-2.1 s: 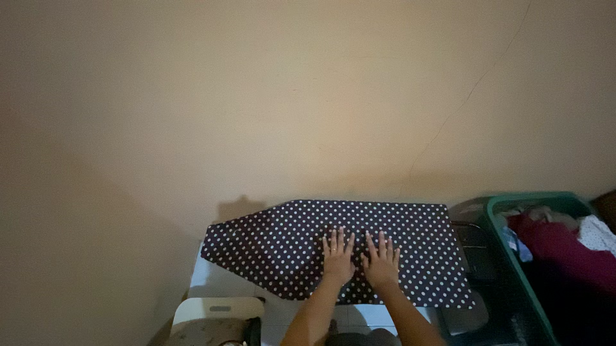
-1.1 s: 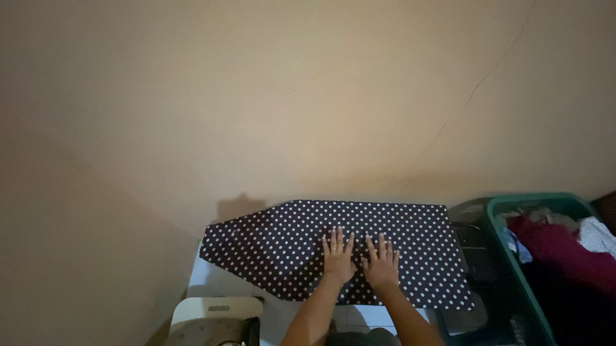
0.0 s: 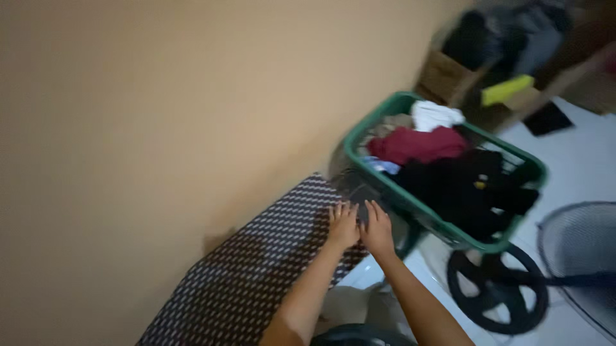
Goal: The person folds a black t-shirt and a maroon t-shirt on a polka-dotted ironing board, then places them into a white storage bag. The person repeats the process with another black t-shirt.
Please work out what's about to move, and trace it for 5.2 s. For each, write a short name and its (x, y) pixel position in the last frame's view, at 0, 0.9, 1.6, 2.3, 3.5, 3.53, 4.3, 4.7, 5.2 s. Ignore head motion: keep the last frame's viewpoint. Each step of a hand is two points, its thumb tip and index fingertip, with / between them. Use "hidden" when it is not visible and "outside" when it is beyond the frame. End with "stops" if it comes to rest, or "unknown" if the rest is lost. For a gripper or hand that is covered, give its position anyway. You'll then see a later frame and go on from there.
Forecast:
black t-shirt with yellow and white mountain print: (467, 190) (527, 220) (443, 178) (216, 300) (126, 271) (116, 269) (241, 270) (242, 264) (245, 257)
left hand: (360, 224)/(356, 204) (488, 206)/(505, 163) (378, 130)/(382, 125) outside outside outside outside outside (227, 317)/(205, 332)
right hand: (363, 223)/(368, 202) (493, 187)/(480, 182) (453, 173)/(441, 159) (256, 196)/(250, 176) (231, 143)/(230, 120) (233, 141)/(229, 120) (272, 277)/(264, 266) (218, 267)/(217, 258) (205, 253)/(184, 258)

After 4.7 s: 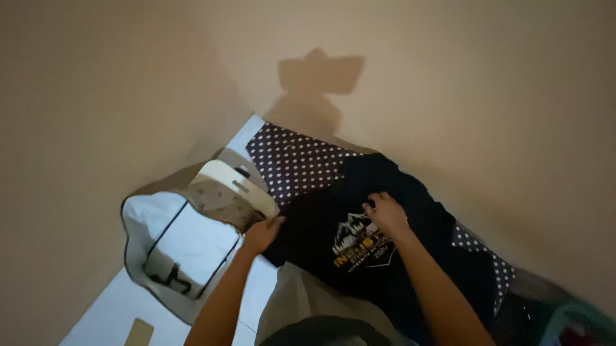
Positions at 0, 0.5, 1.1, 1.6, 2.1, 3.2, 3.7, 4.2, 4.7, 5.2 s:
black t-shirt with yellow and white mountain print: (385, 245) (390, 244) (370, 219) (345, 213) (326, 199) (322, 199) (342, 215) (342, 212) (352, 228) (355, 217)
left hand: (280, 221)/(276, 221) (317, 219)/(301, 201) (288, 167)/(283, 147) (354, 292)/(377, 275) (367, 262)/(362, 250) (384, 276)/(381, 267) (437, 294)/(448, 265) (376, 308)/(381, 310) (413, 322)/(414, 322) (350, 282)/(369, 284)
right hand: (368, 206)/(375, 197) (375, 179)/(365, 157) (376, 142)/(384, 120) (421, 248)/(466, 271) (377, 230)/(394, 227) (382, 240)/(400, 210) (474, 216)/(466, 210) (441, 241)/(441, 236) (476, 242)/(480, 225) (388, 313)/(393, 296)

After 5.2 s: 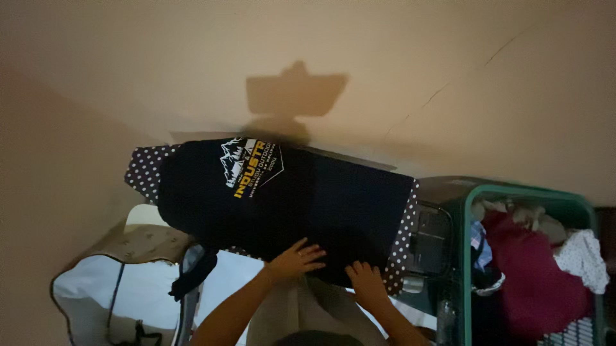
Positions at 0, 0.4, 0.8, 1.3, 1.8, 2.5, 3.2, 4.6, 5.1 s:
black t-shirt with yellow and white mountain print: (289, 207) (285, 200) (284, 202) (283, 203) (282, 198) (296, 191) (298, 189) (278, 203) (280, 203)
left hand: (308, 270)/(326, 264) (303, 263)/(312, 255) (301, 267)/(311, 263) (262, 238)/(270, 229) (242, 236)/(250, 234) (198, 192)/(201, 177) (193, 172)/(190, 170) (163, 200)/(161, 182) (221, 206)/(233, 194)
right hand: (352, 281)/(352, 264) (361, 265)/(355, 252) (364, 281)/(361, 269) (363, 292)/(358, 285) (367, 279)/(371, 258) (255, 268)/(249, 258) (256, 205)/(258, 188) (184, 186)/(187, 174) (319, 214)/(317, 198)

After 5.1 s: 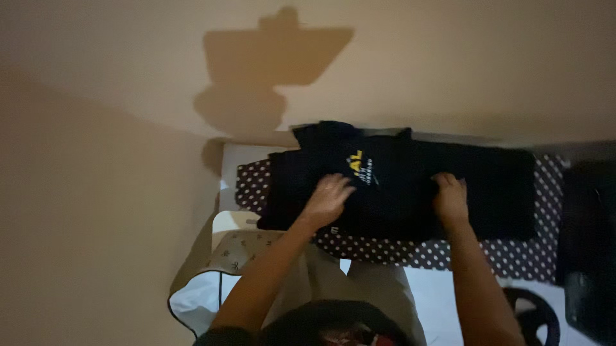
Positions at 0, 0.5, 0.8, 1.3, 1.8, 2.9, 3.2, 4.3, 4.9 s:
black t-shirt with yellow and white mountain print: (397, 187) (385, 191) (382, 191) (379, 188) (401, 193) (407, 197) (396, 186) (389, 190) (410, 195)
left hand: (339, 200)/(350, 187) (359, 193)/(361, 179) (404, 192)/(415, 170) (477, 179)/(482, 164) (503, 219)/(503, 208) (528, 186)/(551, 177) (429, 224)/(438, 209) (267, 221)/(267, 215) (326, 182)/(312, 165)
right hand: (439, 193)/(433, 175) (475, 202)/(476, 186) (489, 234)/(514, 228) (491, 227)/(506, 225) (517, 278)/(519, 251) (529, 257)/(536, 237) (453, 232)/(450, 223) (359, 236)/(357, 231) (316, 145)/(317, 138)

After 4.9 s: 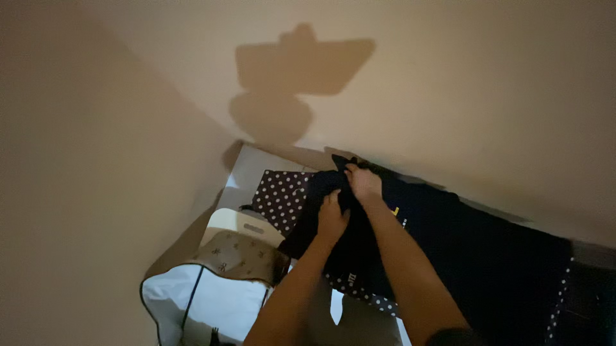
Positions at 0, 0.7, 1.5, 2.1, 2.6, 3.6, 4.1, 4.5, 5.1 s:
black t-shirt with yellow and white mountain print: (428, 250) (422, 243) (424, 249) (412, 243) (405, 241) (405, 237) (395, 232) stops
left hand: (347, 212)/(338, 191) (333, 251)/(340, 247) (380, 254)/(393, 245) (376, 233)/(376, 229) (417, 272)/(425, 265) (435, 261)/(431, 257) (443, 263)/(441, 256) (455, 262)/(451, 257) (448, 297)/(446, 287)
right hand: (348, 173)/(350, 165) (457, 274)/(462, 274) (459, 302)/(490, 300) (470, 303)/(474, 295) (509, 319)/(515, 307) (510, 319)/(506, 311) (491, 309)/(499, 314) (485, 314)/(495, 307) (501, 324)/(504, 313)

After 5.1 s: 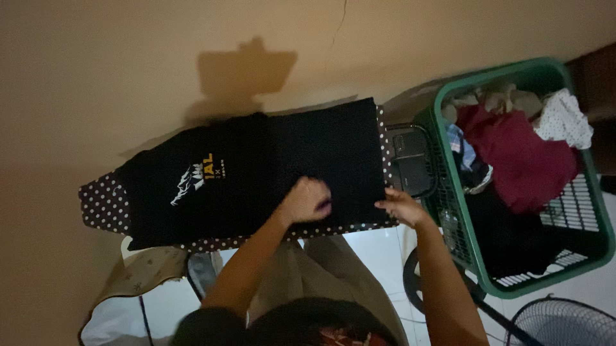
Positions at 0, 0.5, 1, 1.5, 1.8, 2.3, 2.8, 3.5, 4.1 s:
black t-shirt with yellow and white mountain print: (256, 177) (264, 171) (261, 170) (263, 172) (265, 173) (271, 179) (273, 184) (292, 180) (284, 183)
left hand: (323, 210)/(319, 202) (293, 217)/(301, 210) (295, 212)/(309, 197) (292, 229)/(314, 210) (245, 220)/(254, 208) (216, 240)/(219, 224) (218, 248)/(224, 225) (262, 180)/(259, 176) (311, 186)/(308, 179)
right hand: (376, 206)/(381, 195) (391, 198)/(386, 165) (374, 186)/(380, 180) (387, 201)/(384, 170) (390, 188)/(391, 162) (248, 184)/(254, 176) (244, 174)/(249, 171) (285, 215)/(291, 192) (389, 183)/(401, 176)

